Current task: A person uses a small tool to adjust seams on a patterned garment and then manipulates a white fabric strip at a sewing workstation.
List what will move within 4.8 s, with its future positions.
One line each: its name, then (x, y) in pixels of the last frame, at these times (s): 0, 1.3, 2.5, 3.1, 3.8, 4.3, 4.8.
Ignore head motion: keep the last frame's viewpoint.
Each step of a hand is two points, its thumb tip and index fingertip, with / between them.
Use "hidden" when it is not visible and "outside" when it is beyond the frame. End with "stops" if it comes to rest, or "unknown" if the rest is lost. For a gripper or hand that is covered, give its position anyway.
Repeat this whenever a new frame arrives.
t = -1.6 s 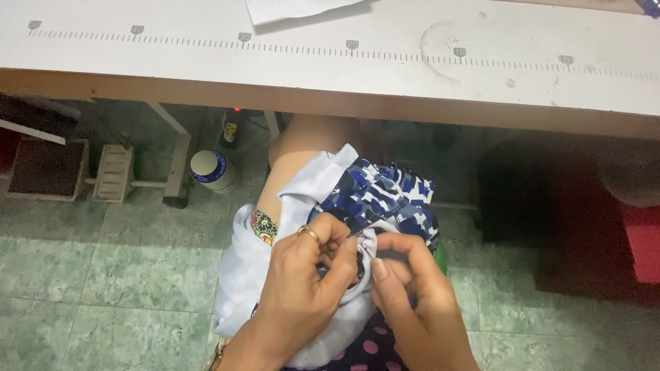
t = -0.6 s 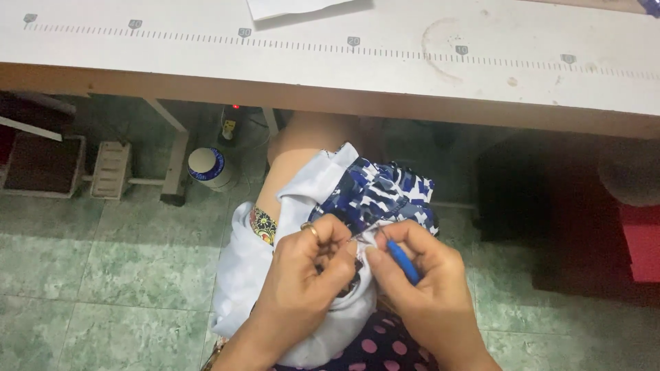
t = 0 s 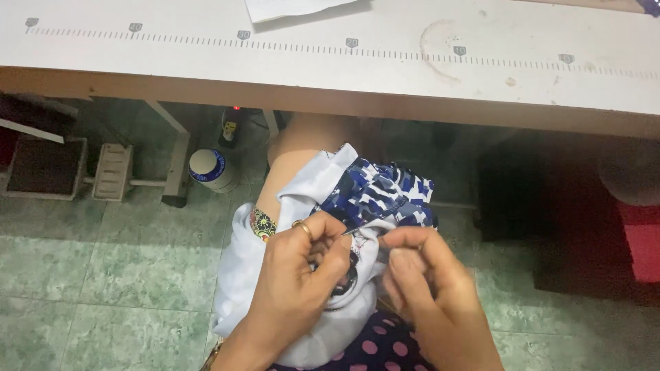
blue seam ripper: hidden hidden (407, 262) (408, 267) (415, 259) (419, 270) (432, 264)
left hand: (351, 239)/(348, 257) (361, 248)/(354, 264) (356, 255)/(334, 272) (360, 250)/(356, 217) (361, 245)/(370, 224) (357, 250)/(368, 230) (368, 251)/(362, 250)
right hand: (396, 256)/(382, 248) (383, 254)/(382, 259) (382, 257)/(388, 264) (380, 261)/(396, 277) (376, 257)/(393, 260) (386, 265)/(397, 273) (398, 259)/(406, 264)

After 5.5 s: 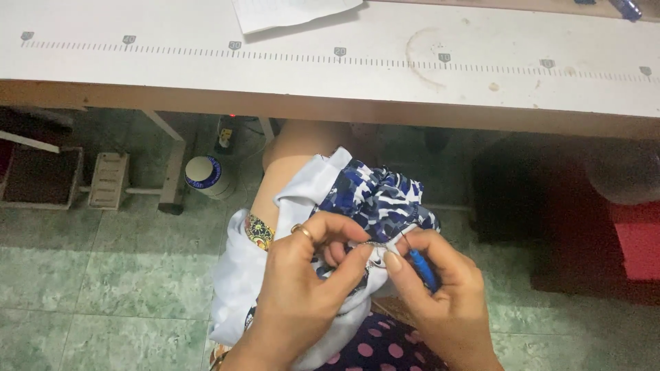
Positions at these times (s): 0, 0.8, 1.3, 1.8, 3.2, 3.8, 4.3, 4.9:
blue camouflage and white garment: (332, 225) (334, 225) (328, 225) (327, 232) (321, 229) (319, 228) (328, 250) (319, 244)
blue seam ripper: (422, 266) (429, 264) (427, 259) (422, 252) (419, 246) (420, 243) (422, 152) (417, 6)
left hand: (368, 250)/(364, 241) (366, 244)/(354, 252) (363, 252)/(356, 253) (355, 234)/(356, 217) (361, 250)/(352, 253) (396, 266)/(375, 256) (345, 212)/(327, 212) (338, 206)/(320, 202)
right hand: (389, 260)/(398, 262) (391, 258)/(388, 258) (380, 254)/(390, 263) (384, 252)/(387, 254) (389, 261)/(382, 255) (393, 258)/(384, 258) (389, 159)/(387, 172) (418, 16)/outside

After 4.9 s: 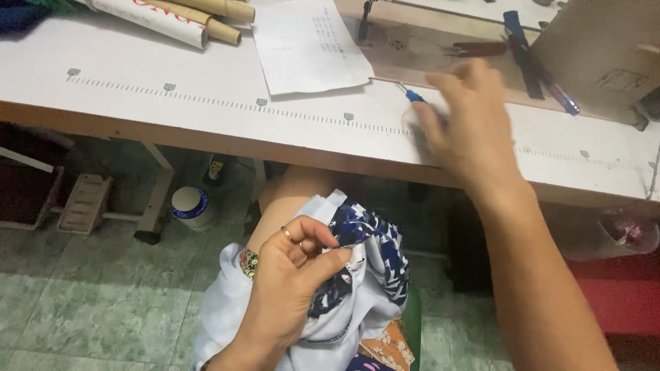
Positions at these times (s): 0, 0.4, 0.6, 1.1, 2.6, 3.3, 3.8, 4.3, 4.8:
blue camouflage and white garment: (330, 283) (325, 270) stops
blue seam ripper: (419, 101) (430, 110) stops
left hand: (348, 251)/(334, 246) (373, 264)/(361, 260) (375, 272)/(368, 272) (374, 276)/(370, 274) (384, 290)/(372, 276) (371, 281)/(370, 271) (378, 288)/(365, 282) (371, 286)/(364, 277) (382, 287)/(376, 287)
right hand: (418, 107)/(427, 77) (395, 274)/(389, 277) (393, 284)/(392, 282) (388, 284)/(392, 287) (393, 289)/(395, 294) (384, 294)/(379, 285) (389, 285)/(391, 293) (385, 306)/(397, 315) (394, 303)/(401, 309)

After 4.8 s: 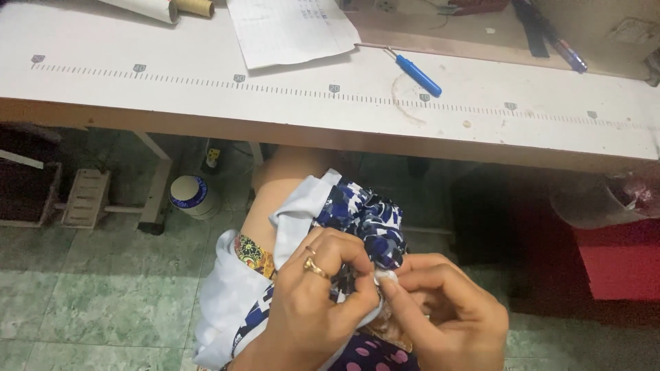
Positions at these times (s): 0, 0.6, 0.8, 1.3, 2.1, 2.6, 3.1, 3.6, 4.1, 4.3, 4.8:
blue camouflage and white garment: (311, 253) (332, 278) (300, 262) (273, 258) (278, 252) (283, 241) (283, 237) (283, 238) (284, 240) (287, 247) (270, 250)
white elastic strip: (386, 276) hidden hidden hidden hidden hidden hidden hidden (376, 289) (384, 289) (402, 284)
left hand: (368, 269)/(360, 270) (372, 246)/(376, 219) (330, 190)/(337, 228) (358, 261)/(372, 274) (353, 266)/(383, 255) (359, 260)/(337, 255) (347, 257)/(344, 259) (346, 267)/(335, 260) (307, 249)/(313, 242) (328, 259)/(315, 233) (352, 275)/(352, 268)
right hand: (383, 284)/(391, 290) (441, 272)/(446, 278) (423, 274)/(428, 286) (366, 268)/(399, 255) (373, 259)/(423, 261) (371, 256)/(416, 293) (384, 256)/(427, 271) (375, 265)/(412, 278) (391, 290)/(423, 295) (384, 284)/(414, 288) (389, 263)/(434, 273)

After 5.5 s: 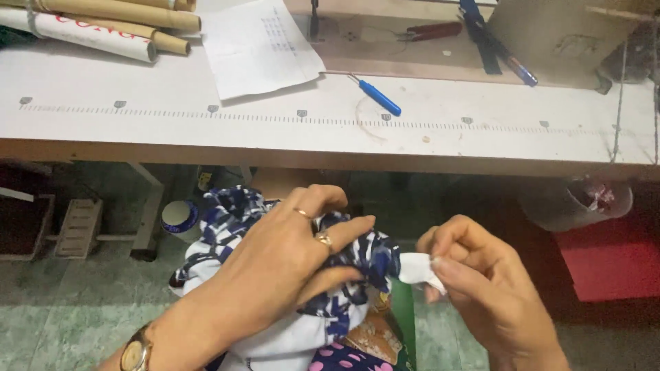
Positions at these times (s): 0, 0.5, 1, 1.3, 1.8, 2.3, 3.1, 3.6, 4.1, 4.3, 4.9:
blue camouflage and white garment: (289, 278) (277, 281) (277, 279) (286, 295) (301, 275) (303, 283) (311, 286) (304, 282) (298, 296) stops
white elastic strip: (418, 269) (386, 288) (387, 279) (387, 302) (485, 283) (423, 282) (486, 278) (383, 265) (394, 284) (386, 285) (376, 272)
left hand: (356, 273)/(368, 215) (320, 260)/(321, 248) (294, 251)/(319, 224) (300, 241)/(323, 214) (179, 205)/(180, 201) (353, 266)/(403, 239) (298, 187)/(305, 204) (312, 213)/(321, 211) (372, 304)/(375, 279) (362, 298)/(354, 298) (368, 260)/(325, 271)
right hand: (438, 265)/(438, 260) (385, 289)/(389, 277) (381, 289)/(400, 301) (381, 285)/(396, 320) (538, 289)/(518, 286) (437, 292)/(444, 326) (482, 280)/(490, 296) (397, 284)/(396, 291) (416, 287)/(425, 299) (409, 286)/(422, 301) (397, 280)/(401, 298)

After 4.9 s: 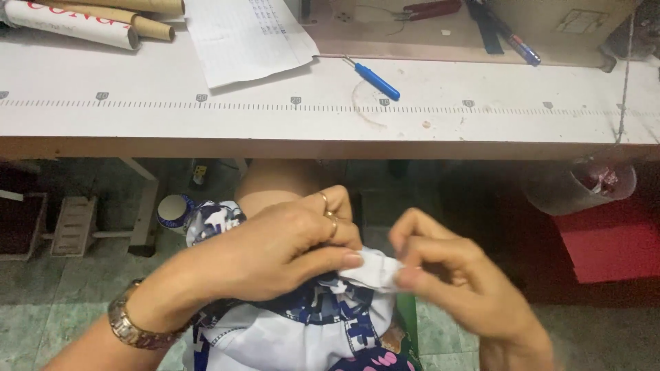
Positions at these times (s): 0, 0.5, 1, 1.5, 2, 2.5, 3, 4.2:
blue camouflage and white garment: (289, 301) (288, 298) (287, 296) (293, 289) (293, 280) (292, 267) (292, 267) (286, 268)
white elastic strip: (373, 271) (375, 264) (375, 259) (397, 252) (382, 246) (406, 240) (391, 224) (416, 268)
left hand: (364, 259)/(319, 271) (348, 253)/(305, 270) (352, 246)/(315, 262) (314, 263)/(339, 218) (304, 211)/(326, 180) (381, 278)/(348, 281) (351, 269)/(333, 279) (364, 306)/(314, 319)
right hand: (395, 278)/(401, 296) (415, 273)/(426, 291) (395, 264)/(389, 264) (405, 244)/(405, 266) (406, 258)/(412, 276) (425, 246)/(401, 204) (436, 241)/(426, 228) (421, 254)/(472, 274)

